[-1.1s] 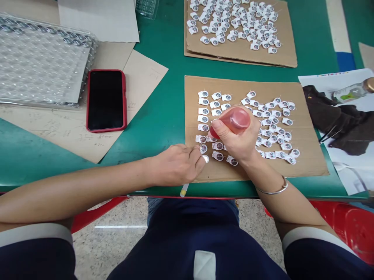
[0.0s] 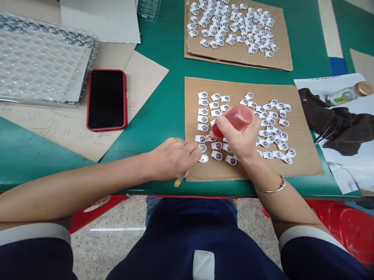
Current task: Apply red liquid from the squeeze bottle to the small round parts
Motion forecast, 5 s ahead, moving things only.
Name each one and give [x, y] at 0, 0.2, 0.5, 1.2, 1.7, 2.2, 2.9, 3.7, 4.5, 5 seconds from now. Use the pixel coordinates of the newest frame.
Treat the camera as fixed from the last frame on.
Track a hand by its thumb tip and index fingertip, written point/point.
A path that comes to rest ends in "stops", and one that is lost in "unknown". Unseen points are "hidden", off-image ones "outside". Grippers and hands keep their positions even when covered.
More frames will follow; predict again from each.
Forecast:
red squeeze bottle: [233, 121] [232, 121] [232, 121] [231, 123] [230, 123] [229, 125] [228, 125] [264, 113] [243, 122] [227, 129]
metal tweezers with yellow end: [186, 173] [186, 173] [186, 172] [182, 154] [181, 152] [180, 149] [181, 146] hidden [185, 178] [190, 194]
left hand: [192, 156]/[191, 158] [193, 156]/[191, 159] [193, 155]/[190, 158] [189, 150]/[194, 152] [191, 148]/[193, 152] [190, 146]/[192, 150] [191, 145]/[193, 148] unknown
right hand: [214, 121]/[221, 119] [214, 122]/[221, 119] [214, 122]/[221, 119] [212, 124]/[219, 122] [212, 124]/[219, 123] [211, 125]/[218, 124] [210, 126]/[216, 123] [269, 98]/[253, 107] [235, 116]/[231, 120] [208, 135]/[214, 130]

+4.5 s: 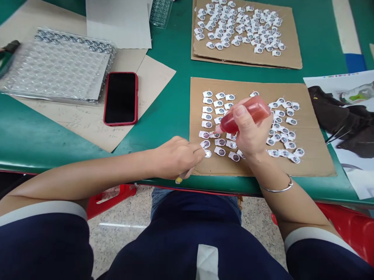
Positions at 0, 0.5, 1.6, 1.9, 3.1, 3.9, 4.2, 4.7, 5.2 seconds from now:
red squeeze bottle: [243, 115] [228, 123] [227, 122] [228, 120] [227, 122] [229, 122] [270, 109] [243, 144] [238, 143]
metal tweezers with yellow end: [188, 170] [192, 185] [192, 184] [191, 183] [191, 183] [191, 182] [189, 178] stops
left hand: [192, 160]/[192, 162] [204, 166]/[201, 164] [203, 165]/[201, 164] [203, 165]/[200, 165] [202, 164]/[199, 166] [202, 165]/[199, 166] [196, 162]/[194, 164] [193, 159]/[193, 165] [197, 160]/[195, 164]
right hand: [234, 109]/[232, 114] [210, 128]/[217, 124] [210, 125]/[217, 121] [210, 123]/[218, 120] [209, 126]/[217, 122] [209, 124]/[219, 121] [245, 113]/[257, 98] [232, 141]/[239, 134] [225, 141]/[233, 134]

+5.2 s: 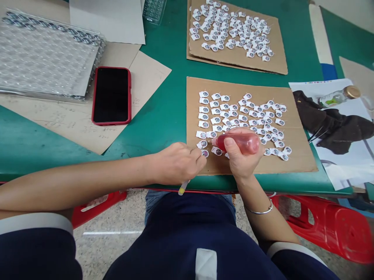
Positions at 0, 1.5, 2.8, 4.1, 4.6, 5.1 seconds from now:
metal tweezers with yellow end: [188, 180] [187, 174] [186, 169] [182, 143] [182, 139] [182, 139]
left hand: [196, 161]/[193, 164] [193, 161]/[192, 162] [189, 159]/[188, 162] [193, 146]/[196, 149] stops

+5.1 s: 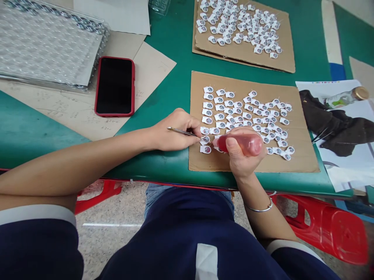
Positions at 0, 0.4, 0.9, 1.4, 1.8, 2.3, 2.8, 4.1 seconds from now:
red squeeze bottle: [239, 144] [238, 144] [258, 148] [289, 127] [268, 131] [263, 134] [241, 137] [235, 136]
metal tweezers with yellow end: [185, 133] [185, 132] [184, 132] [185, 156] [187, 159] [187, 162] [190, 189] [191, 191]
left hand: [196, 139]/[199, 142] [196, 139]/[199, 141] [196, 139]/[199, 141] [197, 156]/[199, 159] [198, 158]/[198, 162] [195, 159]/[195, 163] [204, 171]/[198, 172] [206, 172]/[200, 171]
right hand: [226, 140]/[232, 134] [226, 140]/[232, 134] [253, 141]/[254, 136] [284, 121]/[280, 112] [270, 124]/[263, 121] [262, 128]/[256, 126] [233, 135]/[230, 131] [223, 133]/[224, 132]

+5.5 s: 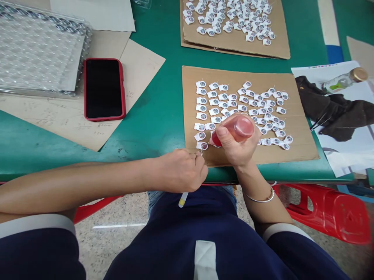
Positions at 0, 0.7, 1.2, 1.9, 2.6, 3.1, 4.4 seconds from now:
red squeeze bottle: [233, 130] [243, 144] [240, 142] [240, 143] [240, 144] [240, 145] [235, 146]
metal tweezers with yellow end: [188, 187] [182, 165] [182, 165] [183, 162] [182, 155] [181, 153] [182, 145]
left hand: [200, 167]/[196, 171] [188, 155]/[189, 160] [187, 155]/[187, 160] [188, 155]/[188, 160] [189, 152]/[192, 157] [189, 152]/[191, 158] [192, 148]/[195, 152]
right hand: [215, 130]/[222, 128] [233, 142]/[237, 135] [228, 140]/[234, 133] [228, 140]/[233, 135] [228, 142]/[231, 136] [228, 142]/[231, 136] [224, 144]/[226, 137]

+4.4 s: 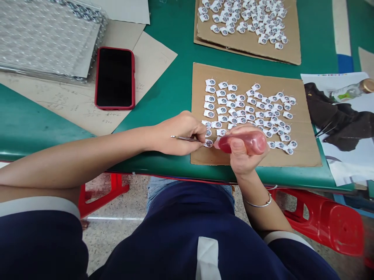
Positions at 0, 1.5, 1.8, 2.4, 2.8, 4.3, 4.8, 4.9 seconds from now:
red squeeze bottle: [242, 143] [363, 99] [361, 99] [340, 101] [341, 101] [348, 96] [343, 101] [340, 108]
metal tweezers with yellow end: [188, 139] [169, 83] [168, 81] [166, 81] [164, 84] [172, 71] [177, 74] [179, 77]
left hand: [198, 143]/[201, 148] [188, 89]/[183, 87] [188, 88]/[183, 83] [186, 87]/[182, 82] [186, 85]/[182, 83] [190, 77]/[191, 72] [194, 80]/[193, 78] [196, 81]/[193, 79]
right hand: [231, 141]/[234, 134] outside/[372, 95] outside/[373, 95] [366, 94]/[352, 89] [364, 91]/[346, 89] outside/[342, 97] [368, 90]/[344, 96] [368, 96]/[343, 102]

